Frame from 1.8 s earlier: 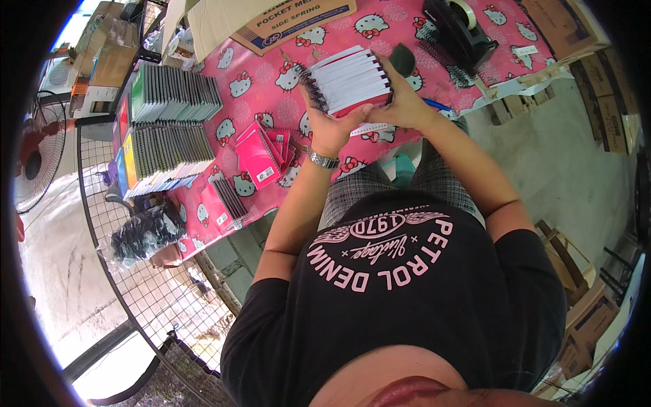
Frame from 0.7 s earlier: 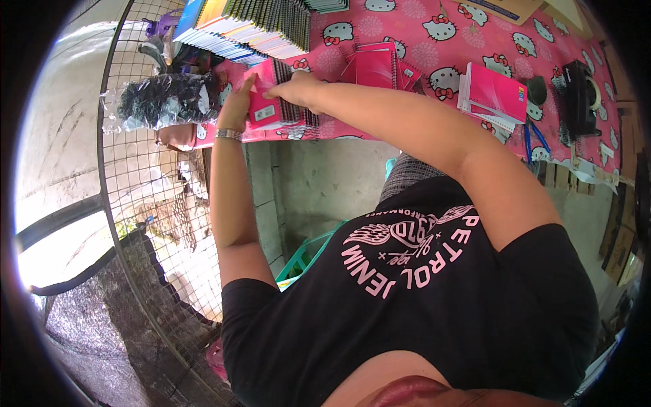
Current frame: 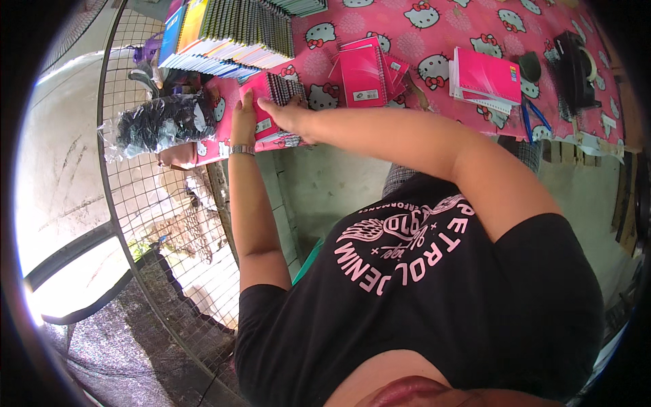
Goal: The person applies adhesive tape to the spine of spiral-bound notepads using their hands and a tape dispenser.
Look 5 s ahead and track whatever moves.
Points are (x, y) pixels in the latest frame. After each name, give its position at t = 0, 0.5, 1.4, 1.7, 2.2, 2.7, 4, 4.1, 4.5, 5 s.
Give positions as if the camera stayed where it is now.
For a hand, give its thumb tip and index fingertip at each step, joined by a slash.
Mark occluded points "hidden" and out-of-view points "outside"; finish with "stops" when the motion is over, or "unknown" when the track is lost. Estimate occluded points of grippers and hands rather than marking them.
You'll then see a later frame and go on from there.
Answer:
stack of pink spiral notepads: (366, 73) (366, 73) (372, 94) (408, 53) (509, 53) (505, 62) (229, 112) (232, 118) (225, 112) (237, 111)
left hand: (248, 90)/(250, 95) (299, 142)/(287, 147) (347, 105)/(350, 95) (396, 78)/(395, 47) (506, 75)/(493, 22) (508, 82)/(492, 37) (213, 106)/(223, 108) (217, 110)/(227, 112) (206, 106)/(222, 108) (223, 101)/(228, 110)
right hand: (257, 100)/(291, 102) (442, 15)/(427, 5) (378, 97)/(385, 87) (427, 89)/(446, 37) (523, 88)/(546, 39) (505, 93)/(525, 46) (545, 68)/(545, 49) (548, 65)/(549, 51) (549, 66)/(550, 59) (553, 66)/(554, 58)

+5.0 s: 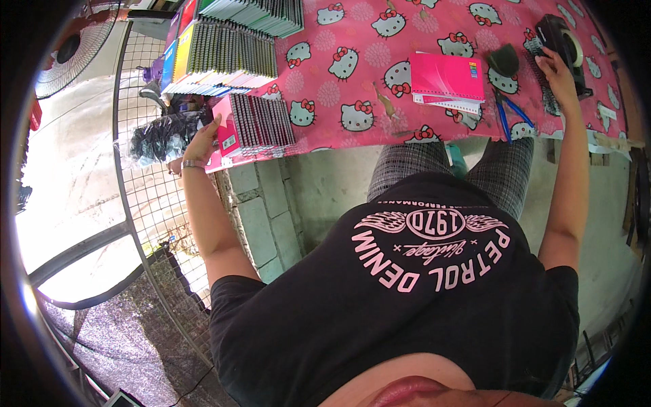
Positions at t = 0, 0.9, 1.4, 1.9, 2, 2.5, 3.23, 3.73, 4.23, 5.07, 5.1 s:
pink notepad: (448, 76) (448, 76) (448, 76) (448, 76) (448, 76) (446, 76) (439, 65) (449, 70) (446, 73) (455, 77) (456, 76)
dark green rubber pad: (503, 60) (503, 60) (503, 60) (503, 60) (503, 60) (503, 60) (503, 60) (503, 60) (496, 60) (480, 71) (481, 66)
black spiral coil: hidden hidden hidden hidden hidden (522, 60) (499, 76) (505, 83) (490, 95) (498, 94) (488, 85)
left hand: (219, 117)/(225, 124) (255, 150)/(234, 169) (261, 145)/(259, 156) (221, 147)/(211, 144) (221, 144)/(217, 137) (442, 101)/(451, 82) (454, 71)/(453, 59) (467, 84)/(473, 69) (456, 87)/(460, 72) (454, 85)/(446, 60) (453, 83)/(444, 58)
right hand: (538, 58)/(541, 49) (535, 63)/(537, 52) (546, 52)/(546, 41) (553, 44)/(551, 33) (553, 46)/(551, 34) (519, 57)/(518, 41) (485, 78)/(478, 61) (483, 88)/(484, 61) (492, 62)/(496, 48) (485, 85)/(466, 66) (480, 82)/(464, 64)

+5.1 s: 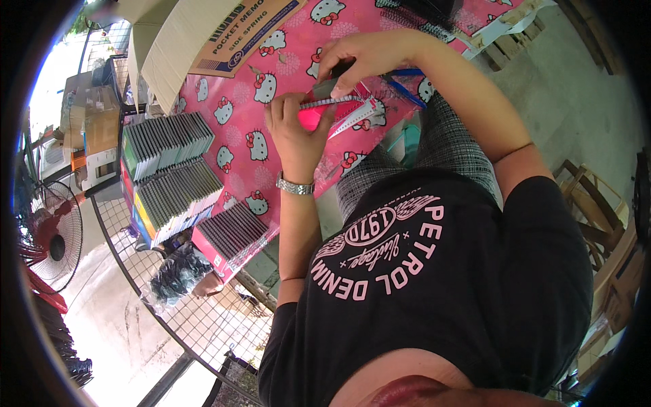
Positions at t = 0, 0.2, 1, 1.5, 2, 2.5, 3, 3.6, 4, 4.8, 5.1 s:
pink notepad: (320, 110) (322, 110) (314, 97) (317, 88) (310, 88) (255, 155) (258, 162) stops
dark green rubber pad: (330, 85) (320, 82) (359, 41) stops
blue-handled pliers: (401, 83) (401, 83) (400, 88) (318, 132) (310, 130) (387, 73) (401, 82) stops
black spiral coil: (344, 99) (325, 102) (303, 87) (307, 79) (300, 80) (239, 163) (271, 152) stops
black spiral coil: hidden hidden hidden hidden hidden hidden (401, 17) (370, 56) (359, 72) (352, 92) (358, 101)
left hand: (331, 110)/(307, 98) (314, 110)/(293, 100) (286, 108)/(282, 105) (288, 111)/(280, 108) (286, 118)/(281, 109) (251, 173)/(248, 174) (348, 120)/(341, 105) (324, 115)/(325, 104) (321, 99)/(317, 89) (339, 104)/(333, 89) (341, 105)/(332, 96)
right hand: (340, 99)/(323, 90) (330, 98)/(315, 89) (406, 97)/(401, 72) (335, 146)/(312, 111) (329, 145)/(308, 117) (386, 87)/(389, 62) (404, 24)/(398, 14) (372, 57)/(358, 47) (360, 78)/(342, 69) (352, 96)/(343, 79) (353, 47)/(357, 29)

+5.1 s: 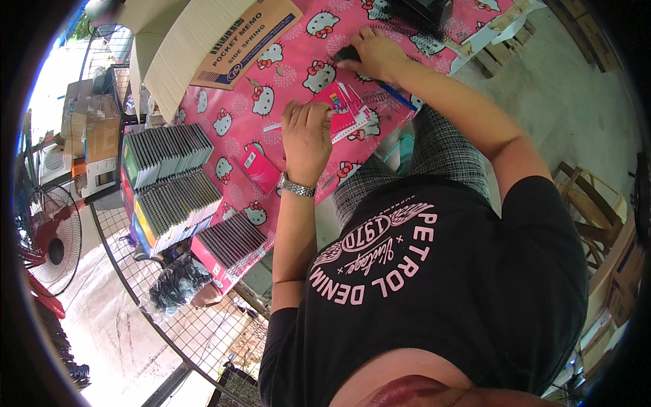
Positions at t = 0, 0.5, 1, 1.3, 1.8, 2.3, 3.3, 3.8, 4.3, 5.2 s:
pink notepad: (307, 121) (319, 120) (319, 116) (316, 117) (316, 114) (310, 103) (311, 96) (235, 152) (260, 172) (260, 172)
pink notepad: hidden hidden hidden hidden hidden hidden hidden (323, 112) (323, 112) (307, 109)
dark green rubber pad: (348, 54) (331, 86) (328, 96) (311, 92) (304, 96) (344, 62) (338, 66) stops
blue-handled pliers: (395, 93) (395, 93) (395, 93) (395, 93) (395, 93) (395, 93) (295, 135) (368, 75) (393, 88) (393, 88)
black spiral coil: (351, 110) (361, 107) (352, 102) (320, 108) (314, 106) (299, 95) (299, 91) (238, 147) (269, 162) (269, 162)
black spiral coil: hidden hidden hidden hidden hidden hidden hidden hidden (386, 45) (343, 92)
left hand: (335, 114)/(326, 105) (336, 116)/(316, 106) (332, 114)/(311, 104) (311, 118)/(292, 108) (308, 114)/(291, 107) (285, 116)/(279, 111) (284, 124)/(279, 115) (215, 166)/(213, 158) (323, 131)/(321, 115) (322, 106)/(315, 96)
right hand: (345, 58)/(349, 40) (346, 90)/(326, 87) (346, 99)/(330, 93) (328, 93)/(309, 95) (318, 96)/(298, 98) (344, 74)/(336, 53) (313, 139)/(299, 122) (370, 85)/(368, 66) (386, 50)/(382, 38) (351, 91)/(338, 89)

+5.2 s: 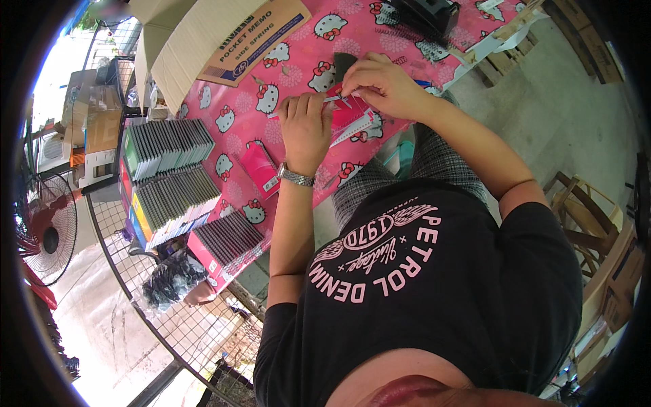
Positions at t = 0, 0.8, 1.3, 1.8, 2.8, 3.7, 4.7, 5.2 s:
pink notepad: (313, 108) (317, 112) (326, 112) (322, 109) (320, 110) (320, 114) (322, 115) (322, 101)
dark green rubber pad: (345, 64) (348, 70) (354, 81) (364, 57) (371, 52) (347, 88) (315, 97) (349, 63)
blue-handled pliers: (419, 84) (419, 84) (419, 84) (419, 84) (419, 84) (419, 84) (419, 84) (387, 92)
black spiral coil: (351, 93) (369, 110) (379, 110) (369, 93) (358, 93) (362, 104) (340, 99) (314, 90)
left hand: (329, 106)/(322, 95) (337, 112)/(332, 100) (350, 114)/(330, 100) (341, 107)/(326, 94) (334, 109)/(322, 100) (330, 114)/(319, 103) (312, 116)/(301, 105) (295, 116)/(289, 111)
right hand: (359, 93)/(346, 89) (359, 80)/(344, 67) (367, 87)/(338, 88) (356, 60)/(358, 45) (355, 96)/(350, 87) (351, 87)/(333, 86) (321, 98)/(310, 96) (391, 102)/(384, 71)

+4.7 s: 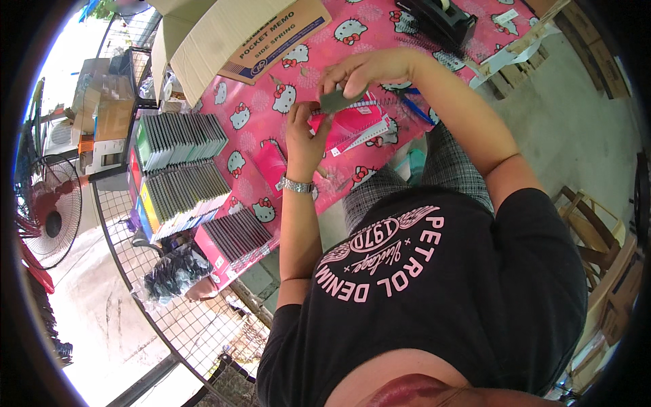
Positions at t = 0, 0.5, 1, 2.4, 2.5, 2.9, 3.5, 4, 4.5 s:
pink notepad: (342, 118) (342, 104) (339, 103) (278, 167) stops
dark green rubber pad: (337, 100) (371, 69) (371, 69) (371, 69) (371, 69) (371, 69) (371, 69) (367, 76) (374, 94)
blue-handled pliers: (410, 101) (406, 100) (342, 133) (416, 101) stops
black spiral coil: (361, 104) (334, 94) (330, 95) (289, 159) stops
black spiral coil: hidden hidden hidden (410, 37) (392, 64) (370, 85) (369, 91) (380, 107) (389, 111)
left hand: (331, 119)/(320, 107) (314, 118)/(308, 113) (315, 115)/(308, 111) (361, 135)/(360, 124) (354, 138)/(356, 127) (347, 108)/(339, 98) (360, 108)/(352, 94) (359, 112)/(350, 104) (367, 117)/(349, 103)
right hand: (343, 102)/(330, 99) (407, 110)/(402, 79) (358, 149)/(342, 116) (407, 44)/(399, 34) (395, 70)/(385, 60) (375, 94)/(361, 84) (373, 95)/(363, 84) (375, 85)/(365, 73) (389, 103)/(365, 98)

